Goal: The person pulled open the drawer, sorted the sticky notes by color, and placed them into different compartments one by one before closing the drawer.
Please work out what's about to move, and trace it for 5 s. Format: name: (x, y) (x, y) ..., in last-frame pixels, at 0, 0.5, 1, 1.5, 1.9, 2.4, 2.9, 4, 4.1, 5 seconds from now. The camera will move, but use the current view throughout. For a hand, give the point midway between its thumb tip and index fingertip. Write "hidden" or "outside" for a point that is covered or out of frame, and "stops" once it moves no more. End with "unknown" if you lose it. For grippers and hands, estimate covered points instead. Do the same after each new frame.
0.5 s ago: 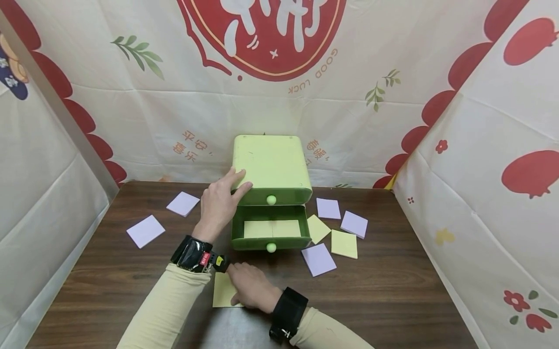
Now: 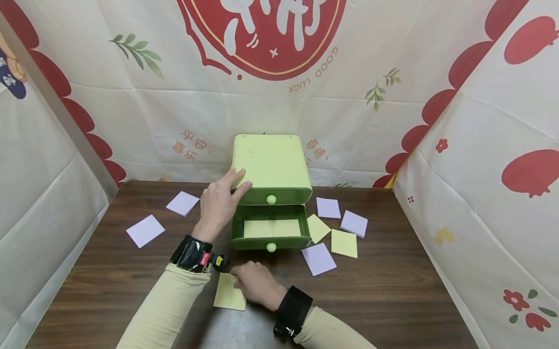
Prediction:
yellow sticky note pad: (231, 292) (232, 291) (236, 286) (240, 278) (243, 275) (245, 270) (249, 260) (253, 222) (253, 223) (256, 228)
right hand: (242, 281) (243, 279) (245, 273) (249, 266) (252, 264) (256, 259) (261, 249) (264, 211) (264, 211) (265, 220)

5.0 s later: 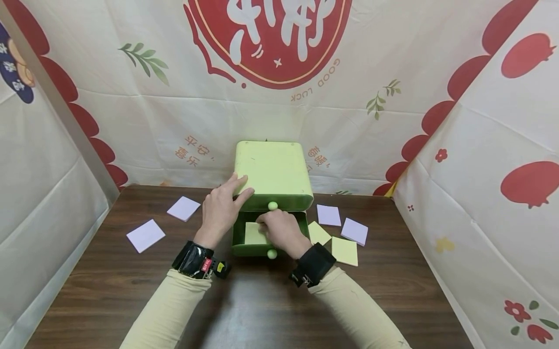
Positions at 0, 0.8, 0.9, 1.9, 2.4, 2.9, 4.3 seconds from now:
right hand: (267, 225) (272, 231) (270, 231) (275, 224) (289, 222) (309, 219) (320, 229)

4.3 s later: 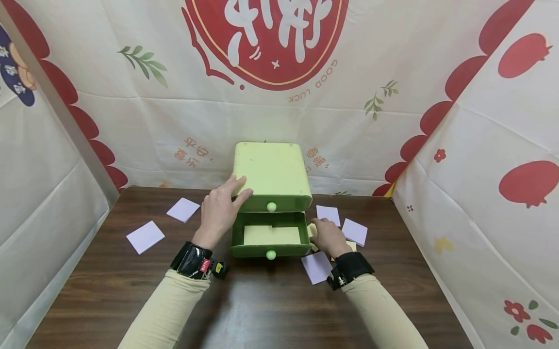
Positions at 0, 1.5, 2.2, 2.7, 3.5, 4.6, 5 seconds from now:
yellow sticky note pad: (314, 233) (312, 233) (312, 233) (315, 237) (318, 235) (323, 232) (325, 227)
right hand: (319, 229) (324, 234) (324, 233) (323, 230) (328, 224) (335, 217) (336, 212)

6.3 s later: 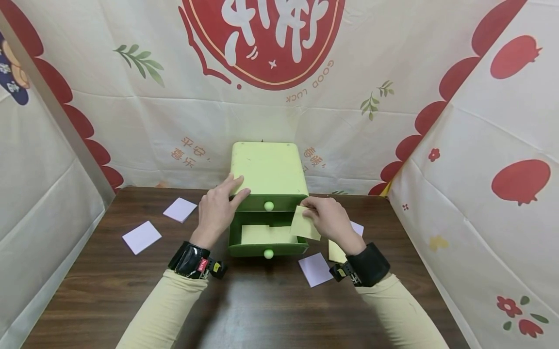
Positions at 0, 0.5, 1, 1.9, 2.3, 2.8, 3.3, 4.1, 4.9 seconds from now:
yellow sticky note pad: (306, 224) (287, 227) (282, 233) (279, 234) (278, 235) (278, 234) (283, 234) stops
right hand: (310, 210) (292, 216) (286, 223) (285, 229) (284, 228) (285, 227) (291, 225) (313, 221) (337, 233)

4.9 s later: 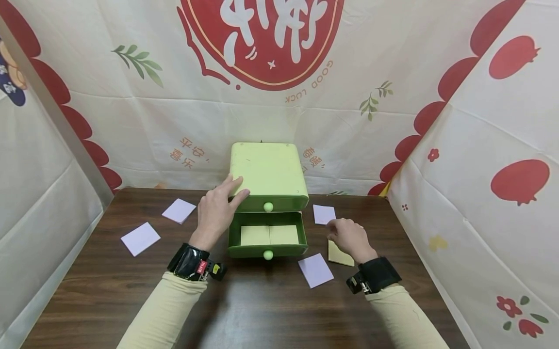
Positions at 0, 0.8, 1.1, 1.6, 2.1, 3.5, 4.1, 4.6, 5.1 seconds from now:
yellow sticky note pad: (339, 254) (334, 249) (334, 249) (334, 252) (335, 252) (336, 250) (335, 246) (333, 236) (332, 230)
right hand: (337, 233) (341, 248) (341, 248) (341, 249) (342, 249) (344, 240) (343, 233) (341, 223) (340, 218)

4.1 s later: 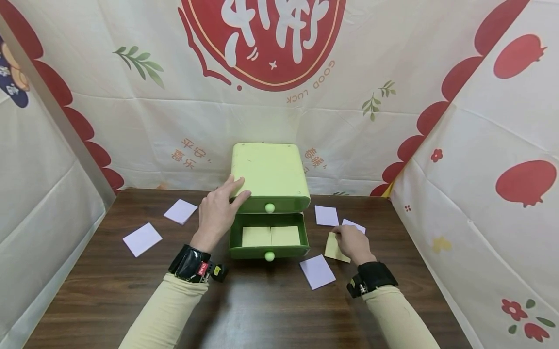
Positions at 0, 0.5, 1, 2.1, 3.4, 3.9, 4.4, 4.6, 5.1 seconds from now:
yellow sticky note pad: (336, 248) (334, 238) (332, 232) (316, 225) (283, 236) stops
right hand: (345, 234) (343, 224) (342, 219) (324, 211) (293, 227) (289, 231) (291, 232) (287, 226) (283, 229)

